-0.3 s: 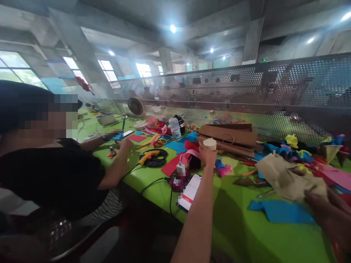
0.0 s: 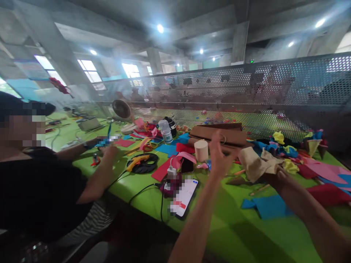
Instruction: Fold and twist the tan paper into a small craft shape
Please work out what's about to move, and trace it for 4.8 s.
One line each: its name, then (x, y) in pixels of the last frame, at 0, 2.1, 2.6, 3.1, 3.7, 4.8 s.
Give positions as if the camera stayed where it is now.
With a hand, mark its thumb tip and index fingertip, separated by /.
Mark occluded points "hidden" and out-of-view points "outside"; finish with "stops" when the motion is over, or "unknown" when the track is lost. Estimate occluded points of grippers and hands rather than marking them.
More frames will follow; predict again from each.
piece of tan tissue paper: (266, 165) (257, 187) (276, 175) (263, 174) (260, 174) (257, 174)
left hand: (236, 150)/(221, 132) (258, 192)/(256, 197) (231, 158)/(224, 148) (261, 178)/(257, 176) (255, 176)/(256, 173) (254, 169)/(250, 171)
right hand: (275, 170)/(263, 161) (263, 198)/(270, 199) (277, 169)/(272, 168) (261, 174)/(263, 165) (263, 174)/(265, 172) (265, 175)/(265, 171)

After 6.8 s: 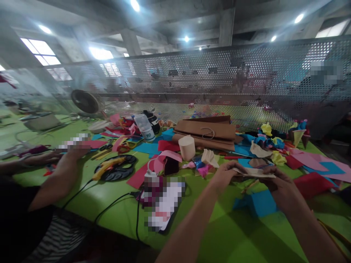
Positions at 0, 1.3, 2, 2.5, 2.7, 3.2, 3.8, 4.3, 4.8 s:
piece of tan tissue paper: (257, 175) (255, 172) (268, 169) (275, 177) (277, 180) (270, 184) (264, 186) (257, 179) (257, 173)
brown paper cone: hidden hidden (230, 175) (237, 171) (239, 168) (243, 172) (245, 175) (245, 176) (246, 177)
left hand: (242, 173)/(245, 172) (246, 171)/(245, 172) (232, 184)/(225, 169) (244, 179)/(239, 169) (248, 179)/(244, 166) (248, 177)/(245, 166) (248, 180)/(250, 171) (248, 182)/(251, 172) (251, 184)/(251, 174)
right hand: (265, 174)/(267, 173) (273, 165)/(264, 161) (265, 168)/(266, 166) (266, 174)/(267, 171) (267, 177)/(268, 174) (264, 181)/(263, 177) (255, 182)/(252, 179) (252, 184)/(250, 176) (257, 175)/(261, 173)

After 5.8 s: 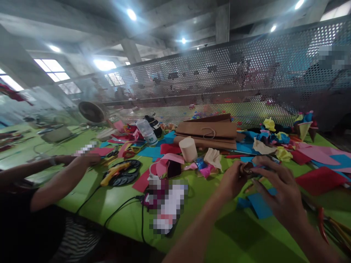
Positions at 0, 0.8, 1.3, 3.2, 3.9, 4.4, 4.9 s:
piece of tan tissue paper: (213, 159) (213, 159) (213, 159) (213, 159) (213, 159) (214, 158) (249, 171)
brown paper cone: (246, 171) (245, 170) (246, 173) (247, 173) (240, 172) (231, 180) hidden
right hand: (255, 178)/(252, 170) (256, 178)/(252, 170) (250, 180)/(247, 173) (248, 182)/(245, 178) (249, 179)/(246, 172) (247, 181)/(243, 175) (251, 175)/(251, 163)

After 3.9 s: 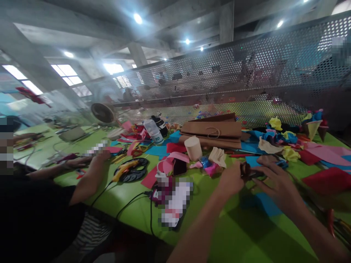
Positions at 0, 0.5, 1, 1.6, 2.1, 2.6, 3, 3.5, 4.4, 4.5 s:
piece of tan tissue paper: (218, 156) (219, 157) (255, 170) (261, 164) (259, 167) (260, 172) (260, 168) (254, 170) (258, 170) (257, 169)
brown paper cone: (245, 171) (236, 179) hidden hidden hidden hidden hidden hidden hidden hidden
left hand: (245, 179)/(245, 169) (217, 164)/(220, 160) (246, 167)/(248, 164) (254, 170)/(243, 148) (244, 169)/(247, 164) (249, 170)/(248, 170) (257, 175)/(256, 166) (252, 164)/(249, 166) unknown
right hand: (254, 178)/(251, 171) (252, 180)/(248, 174) (256, 174)/(257, 162) (267, 166)/(266, 159) (266, 170)/(264, 168) (263, 170)/(265, 172) (265, 169)/(265, 167) (263, 170)/(259, 162) (269, 167)/(268, 166) (265, 169)/(265, 166)

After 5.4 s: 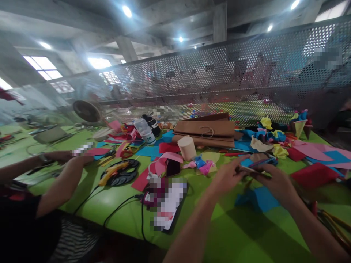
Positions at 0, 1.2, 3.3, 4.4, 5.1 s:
piece of tan tissue paper: (253, 171) (266, 165) (252, 174) (244, 175) (242, 170)
brown paper cone: hidden (235, 179) (245, 171) (242, 176) (242, 172)
left hand: (245, 173)/(246, 156) (229, 185)/(232, 179) (248, 173)/(248, 173) (247, 183)/(246, 179) (250, 180)/(248, 170)
right hand: (252, 172)/(253, 169) (262, 165)/(260, 162) (257, 173)/(256, 172) (251, 177)/(247, 173) (254, 176)/(248, 171)

